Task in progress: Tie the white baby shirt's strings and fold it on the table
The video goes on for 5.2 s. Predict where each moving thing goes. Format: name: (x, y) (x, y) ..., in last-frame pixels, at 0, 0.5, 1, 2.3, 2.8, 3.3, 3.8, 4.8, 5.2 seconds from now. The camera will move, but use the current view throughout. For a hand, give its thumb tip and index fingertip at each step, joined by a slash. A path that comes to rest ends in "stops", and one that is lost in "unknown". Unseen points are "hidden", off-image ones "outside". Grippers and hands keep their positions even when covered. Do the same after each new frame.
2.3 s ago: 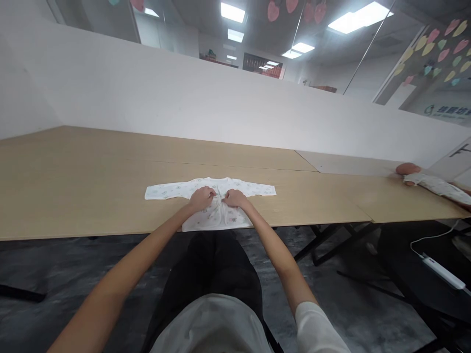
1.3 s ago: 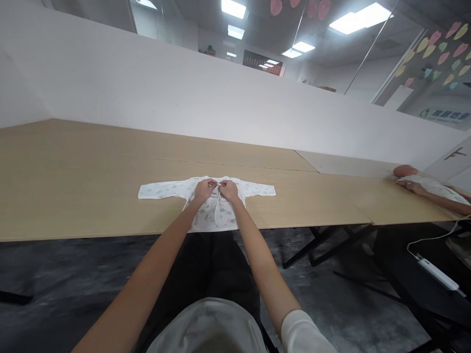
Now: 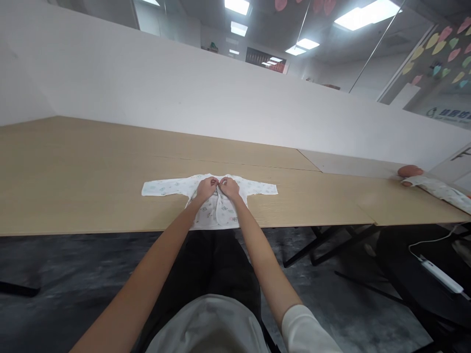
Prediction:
left hand: (217, 182)/(219, 183) (215, 183)/(217, 182) (216, 183)/(217, 183) (214, 186)/(218, 183) (216, 191)/(223, 192) (219, 191)/(222, 191) (219, 189)/(220, 188) (216, 192)/(219, 191) (213, 193)/(215, 193)

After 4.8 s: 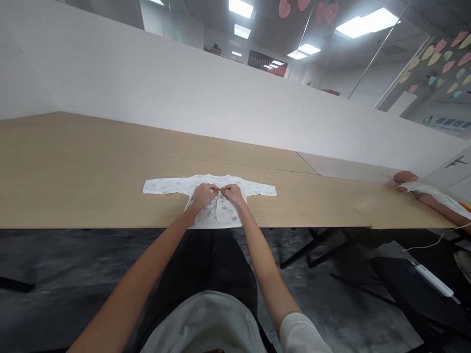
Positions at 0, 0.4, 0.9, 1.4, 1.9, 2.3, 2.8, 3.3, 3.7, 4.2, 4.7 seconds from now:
white patterned baby shirt: (216, 201) (216, 201) (217, 199) (217, 198) (217, 197) (217, 199) (217, 200) (219, 183) (218, 178) (218, 193) (217, 193)
left hand: (217, 191)/(219, 190) (214, 193)/(216, 193) (220, 202)/(220, 204) (219, 200)/(220, 202) (216, 201)/(218, 202) (214, 202)/(217, 200) (199, 183)/(201, 181) (189, 160)/(184, 160) (179, 176)/(176, 177) (152, 198)/(163, 191) (152, 195)/(163, 187)
right hand: (223, 192)/(219, 192) (221, 192)/(218, 192) (224, 203)/(219, 201) (225, 201)/(219, 196) (222, 204)/(219, 199) (222, 203)/(219, 203) (239, 180)/(238, 178) unknown

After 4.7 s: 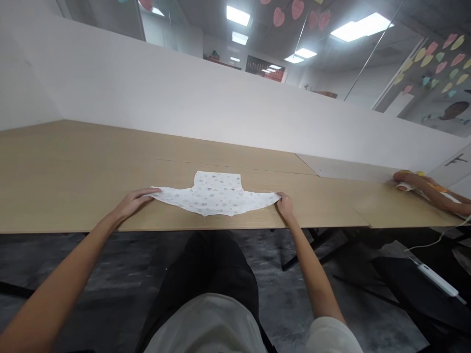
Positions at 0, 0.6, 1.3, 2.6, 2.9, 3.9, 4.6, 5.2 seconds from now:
left hand: (153, 198)/(164, 190) (158, 201)/(163, 186) (157, 195)/(156, 190) (161, 180)/(158, 175) (213, 181)/(212, 176) (196, 206)/(200, 205) (195, 206)/(198, 206) (188, 194)/(194, 192)
right hand: (281, 200)/(275, 195) (273, 192)/(272, 192) (225, 188)/(218, 187) (223, 194)/(221, 190) (228, 185)/(225, 188) (234, 196)/(231, 189) (245, 208)/(237, 207) (250, 195)/(244, 194)

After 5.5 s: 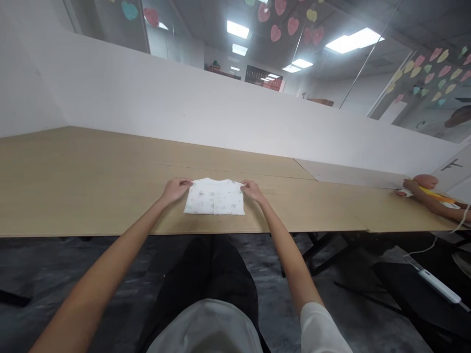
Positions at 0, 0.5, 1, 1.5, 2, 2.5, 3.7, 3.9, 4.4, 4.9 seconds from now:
white patterned baby shirt: (215, 197) (216, 199) (217, 202) (216, 201) (216, 201) (215, 201) (216, 202) (216, 208) stops
left hand: (193, 184)/(193, 185) (196, 190)/(197, 192) (196, 192)/(196, 195) (197, 192)/(197, 194) (197, 193)/(196, 195) (198, 193)/(196, 194) (202, 176)/(193, 178) (197, 188)/(186, 190) (165, 190)/(157, 193) (157, 190)/(152, 190)
right hand: (243, 189)/(239, 187) (241, 194)/(239, 194) (240, 196)/(238, 193) (239, 194)/(238, 193) (239, 194)/(238, 193) (239, 195)/(238, 194) (240, 180)/(249, 181) (243, 191)/(250, 191) (262, 192)/(261, 189) (270, 192)/(268, 190)

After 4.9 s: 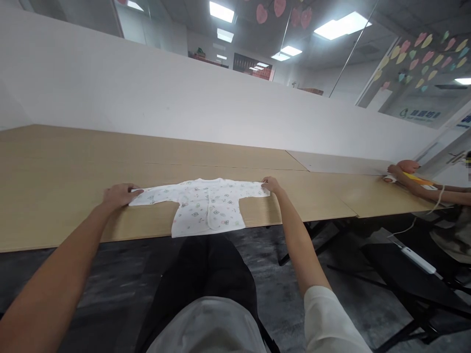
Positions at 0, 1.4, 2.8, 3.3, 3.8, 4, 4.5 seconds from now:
left hand: (143, 190)/(138, 191) (210, 187)/(210, 187) (210, 194)/(211, 195) (210, 193)/(210, 196) (212, 195)/(213, 195) (210, 195)/(212, 195) (210, 207)/(209, 210)
right hand: (263, 186)/(261, 184) (215, 187)/(211, 186) (218, 187)/(216, 184) (217, 195)/(213, 191) (216, 194)/(213, 189) (220, 192)/(216, 187) (216, 206)/(213, 206)

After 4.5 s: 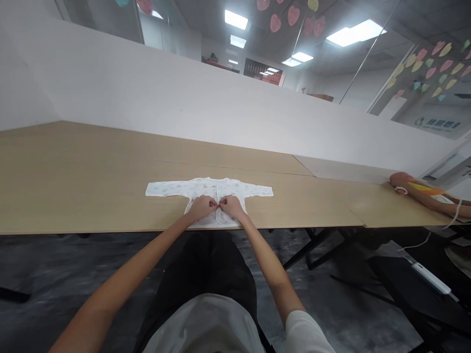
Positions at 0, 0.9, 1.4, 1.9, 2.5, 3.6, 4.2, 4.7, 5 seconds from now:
left hand: (216, 206)/(215, 209) (220, 203)/(222, 206) (212, 201)/(216, 203) (211, 188)/(216, 188) (217, 187)/(218, 187) stops
right hand: (222, 205)/(219, 205) (219, 201)/(221, 206) (231, 202)/(232, 206) (220, 185)/(219, 188) (224, 187)/(220, 183) stops

